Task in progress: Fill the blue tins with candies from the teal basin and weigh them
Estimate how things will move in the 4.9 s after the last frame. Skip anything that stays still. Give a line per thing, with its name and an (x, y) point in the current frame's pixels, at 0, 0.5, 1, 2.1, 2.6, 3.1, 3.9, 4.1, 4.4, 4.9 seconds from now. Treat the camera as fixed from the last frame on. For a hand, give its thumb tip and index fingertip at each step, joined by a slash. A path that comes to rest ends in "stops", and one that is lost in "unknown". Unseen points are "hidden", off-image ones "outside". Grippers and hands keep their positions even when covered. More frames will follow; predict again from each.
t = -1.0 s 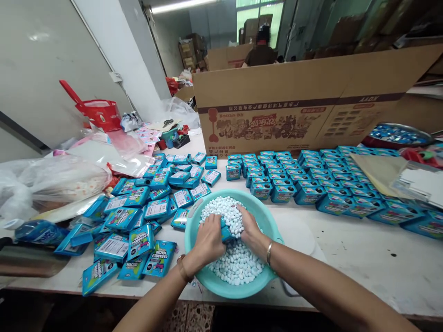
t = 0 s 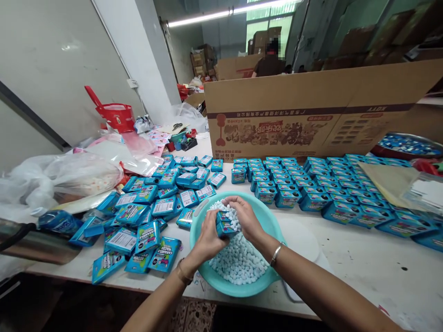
blue candy tin: (226, 229) (219, 234) (228, 236) (222, 237) (219, 229) (225, 237) (221, 232) (228, 231) (229, 237) (228, 227)
left hand: (223, 235)/(223, 210) (220, 244)/(218, 214) (219, 242)/(227, 223) (217, 241)/(223, 216) (227, 239)/(215, 207) (232, 250)/(228, 213) (223, 244)/(214, 215) (227, 242)/(220, 215) (230, 247)/(223, 216) (231, 237)/(223, 211)
right hand: (229, 201)/(227, 200) (245, 206)/(245, 206) (237, 206)/(235, 209) unknown

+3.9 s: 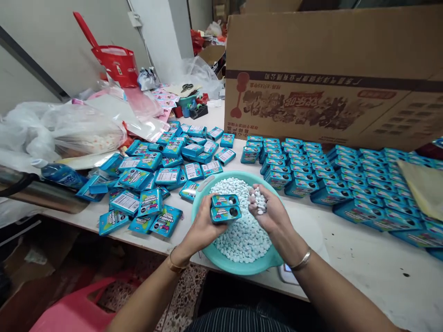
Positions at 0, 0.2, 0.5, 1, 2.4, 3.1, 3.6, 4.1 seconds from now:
blue candy tin: (225, 201) (231, 201) (234, 205) (231, 196) (320, 211) (314, 218) stops
blue candy tin: (226, 214) (233, 214) (233, 220) (233, 209) (246, 203) (216, 217) (223, 217) (220, 219)
left hand: (226, 225)/(220, 196) (230, 223)/(227, 196) (233, 230)/(229, 198) (235, 219)/(230, 192) (262, 215)/(247, 192) (229, 220)/(216, 206) (236, 223)/(221, 204) (234, 225)/(220, 206)
right hand: (253, 186)/(254, 189) (259, 182)/(258, 186) (261, 174)/(260, 179) (261, 185)/(258, 184) (329, 217)/(324, 202) (295, 234)/(279, 226) (348, 243)/(336, 233) (358, 217)/(348, 217)

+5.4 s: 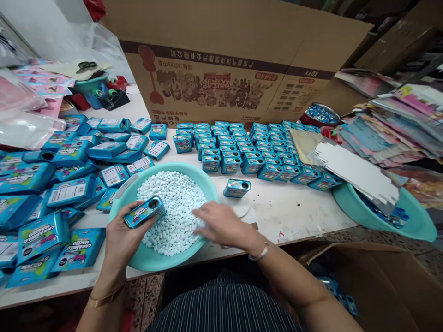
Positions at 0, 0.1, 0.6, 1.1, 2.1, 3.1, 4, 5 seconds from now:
blue candy tin: (237, 189) (237, 189) (237, 189) (237, 189) (237, 189) (242, 187) (157, 192) (198, 178)
blue candy tin: (145, 213) (144, 214) (129, 224) (131, 224) (143, 225) stops
handful of pale blue candies: hidden hidden (182, 209) (262, 172) (300, 191) (280, 207) (246, 192) hidden
left hand: (156, 214)/(144, 204) (154, 215)/(142, 205) (142, 221)/(128, 215) (143, 221)/(127, 215) (154, 224)/(138, 208) (241, 191)/(242, 179) (143, 191)/(153, 191) (203, 185)/(202, 172)
right hand: (199, 227)/(199, 215) (182, 240)/(184, 226) (179, 193)/(177, 198) (268, 153)/(262, 165) (302, 179)/(303, 188) (283, 194)/(283, 201) (245, 180)/(247, 185) (225, 196)/(220, 193)

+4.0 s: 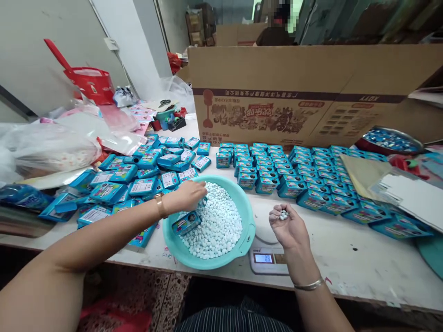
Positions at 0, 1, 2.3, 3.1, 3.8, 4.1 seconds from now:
blue candy tin: (201, 199) (238, 192) (277, 215) (235, 159) (223, 163) (223, 163)
handful of pale blue candies: (283, 215) hidden (344, 243) (345, 242) (322, 229) (328, 235)
left hand: (191, 196)/(198, 198) (243, 199)/(242, 188) (276, 225)/(282, 185) (232, 162)/(234, 157) (217, 151)/(213, 151) (220, 155)/(216, 152)
right hand: (282, 203)/(285, 208) (258, 216)/(252, 212) (346, 233)/(351, 238) (340, 229)/(350, 235) (317, 216)/(326, 222) (322, 222)/(331, 229)

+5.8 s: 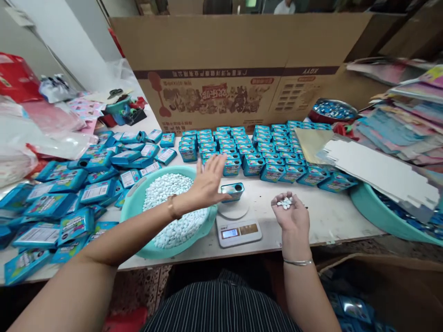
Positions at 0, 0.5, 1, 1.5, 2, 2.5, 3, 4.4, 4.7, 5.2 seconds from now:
handful of pale blue candies: (285, 203) (270, 187) (256, 179) (250, 175) (260, 179) (249, 176) (248, 177) hidden hidden hidden
left hand: (229, 197)/(225, 160) (149, 215)/(121, 196) (153, 218)/(135, 205) (153, 218)/(136, 205) (154, 218)/(138, 206) (153, 218)/(137, 206) (153, 218)/(137, 206) (173, 209)/(163, 192) (200, 201)/(197, 180) (216, 194)/(217, 178)
right hand: (290, 195)/(289, 195) (268, 174)/(270, 177) (256, 161)/(255, 167) (252, 160)/(252, 166) (262, 164)/(262, 170) (250, 164)/(249, 169) (251, 165)/(250, 170) (251, 165)/(250, 171) (255, 164)/(254, 170) (291, 185)/(289, 190)

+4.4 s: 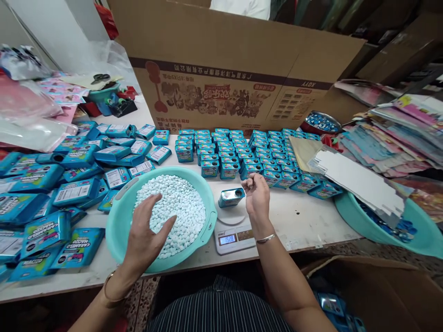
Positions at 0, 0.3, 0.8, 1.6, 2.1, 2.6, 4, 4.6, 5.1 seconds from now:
blue candy tin: (231, 197) (231, 197) (231, 197) (225, 200) (225, 200) (232, 200) (213, 166) (181, 156) (178, 159)
left hand: (173, 215)/(163, 196) (203, 207)/(201, 184) (218, 199)/(219, 183) (190, 193)/(188, 178) (196, 201)/(195, 186) (208, 198)/(206, 178) (209, 170)/(210, 162) (182, 158)/(183, 143) (95, 197)/(100, 181)
right hand: (256, 171)/(254, 177) (258, 170)/(257, 176) (292, 193)/(289, 197) (228, 196)/(223, 189) (227, 200)/(220, 200) (287, 172)/(284, 166) (276, 188)/(275, 186) (204, 204)/(197, 199) (150, 215)/(149, 206)

